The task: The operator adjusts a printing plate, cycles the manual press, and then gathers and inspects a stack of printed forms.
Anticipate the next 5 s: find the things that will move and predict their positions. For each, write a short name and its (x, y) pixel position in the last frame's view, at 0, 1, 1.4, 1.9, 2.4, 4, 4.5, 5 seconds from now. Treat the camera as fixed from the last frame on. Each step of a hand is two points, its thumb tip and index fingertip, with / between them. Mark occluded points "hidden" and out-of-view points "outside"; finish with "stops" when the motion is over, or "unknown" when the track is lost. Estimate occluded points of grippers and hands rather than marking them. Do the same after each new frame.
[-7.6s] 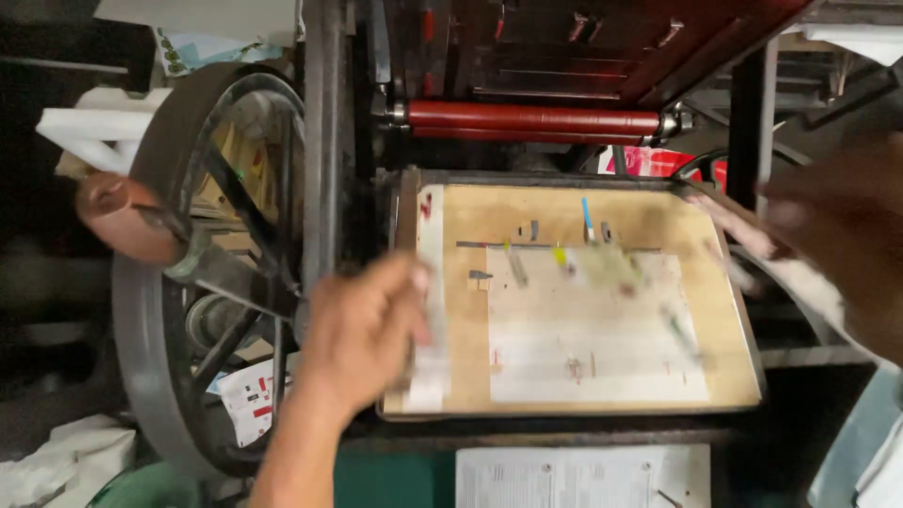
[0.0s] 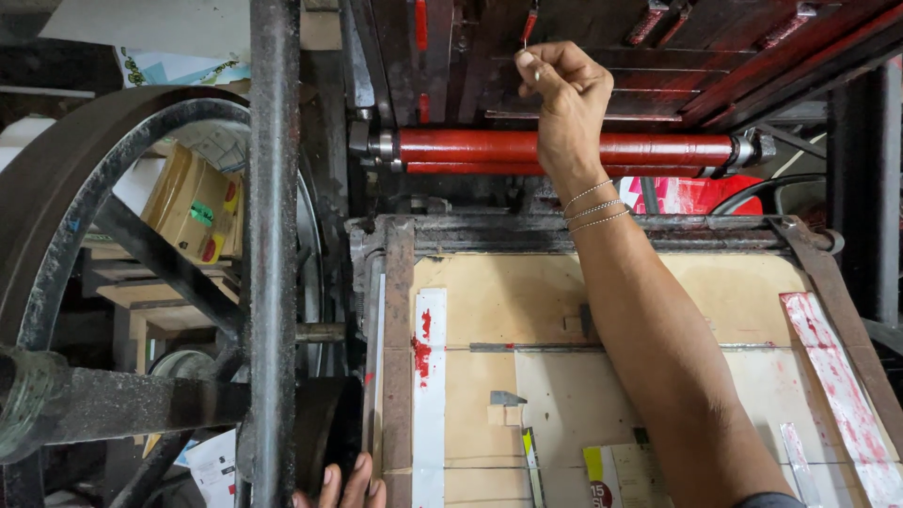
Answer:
thin metal needle with thread and white tag: (525, 47) hidden hidden (504, 81) (530, 52) (522, 48) stops
right hand: (524, 56)/(523, 61) (469, 241)/(473, 231) (487, 234)/(491, 230) (510, 105)/(518, 108) (536, 64)/(534, 76) (527, 53)/(530, 68) stops

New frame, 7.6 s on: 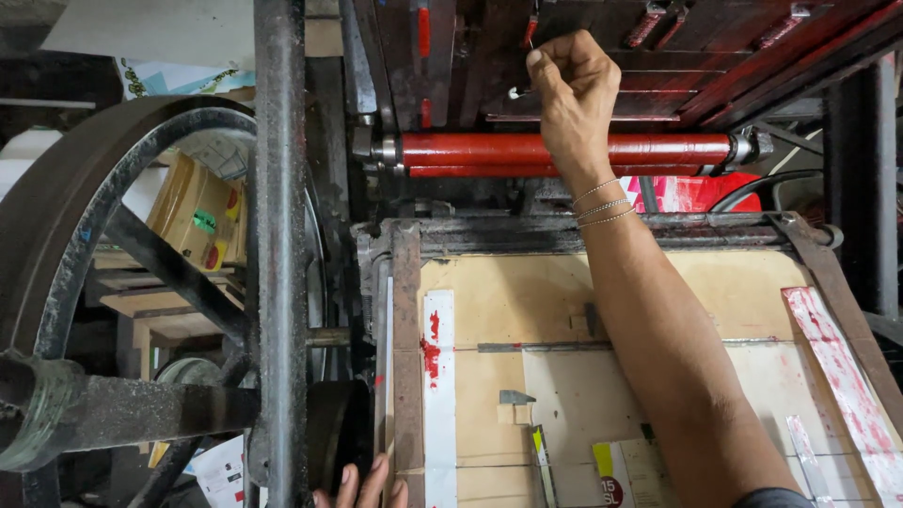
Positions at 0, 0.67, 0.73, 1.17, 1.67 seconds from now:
right hand: (534, 50)/(538, 64) (534, 53)/(537, 68) (534, 55)/(538, 70) (522, 81)/(516, 81) (468, 272)/(471, 265)

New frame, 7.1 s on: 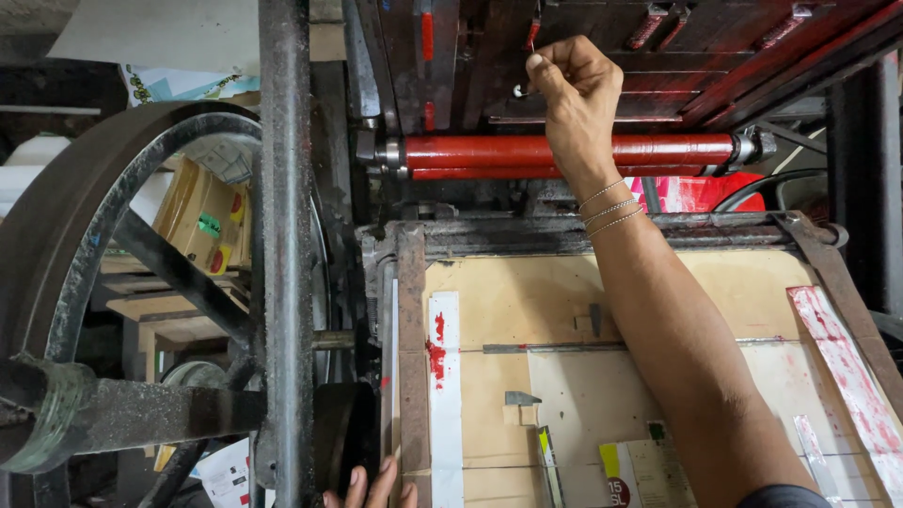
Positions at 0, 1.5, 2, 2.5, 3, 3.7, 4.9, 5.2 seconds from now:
thin metal needle with thread and white tag: (535, 51) (542, 46) (540, 45) (541, 38) (547, 38) (548, 43) (538, 30) (537, 29)
left hand: (408, 490)/(390, 470) (410, 486)/(397, 472) (410, 490)/(400, 477) (410, 483)/(393, 467) (415, 485)/(400, 471) (415, 480)/(400, 470) (422, 481)/(411, 472) (423, 486)/(411, 474)
right hand: (533, 56)/(534, 66) (544, 51)/(543, 65) (541, 49)/(542, 64) (541, 42)/(542, 54) (550, 41)/(549, 55) (554, 49)/(549, 52) (540, 31)/(540, 42) (537, 32)/(537, 43)

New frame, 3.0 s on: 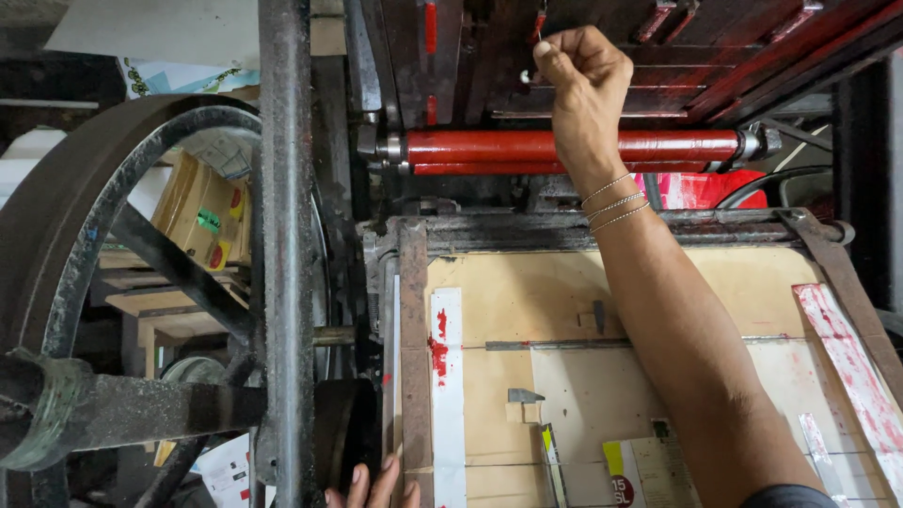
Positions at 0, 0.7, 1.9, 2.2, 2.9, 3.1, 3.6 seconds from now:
thin metal needle with thread and white tag: (540, 38) (541, 43) (530, 30) (530, 29) (522, 33) (519, 39) hidden
left hand: (415, 491)/(399, 478) (415, 486)/(400, 476) (422, 487)/(411, 479) (424, 492)/(411, 480) (426, 498)/(414, 484) (424, 500)/(412, 488) (432, 502)/(423, 478)
right hand: (543, 41)/(543, 55) (547, 49)/(543, 52) (533, 31)/(533, 42) (530, 32)/(530, 44) (521, 38)/(522, 48) (519, 42)/(521, 50) (475, 126)/(471, 126)

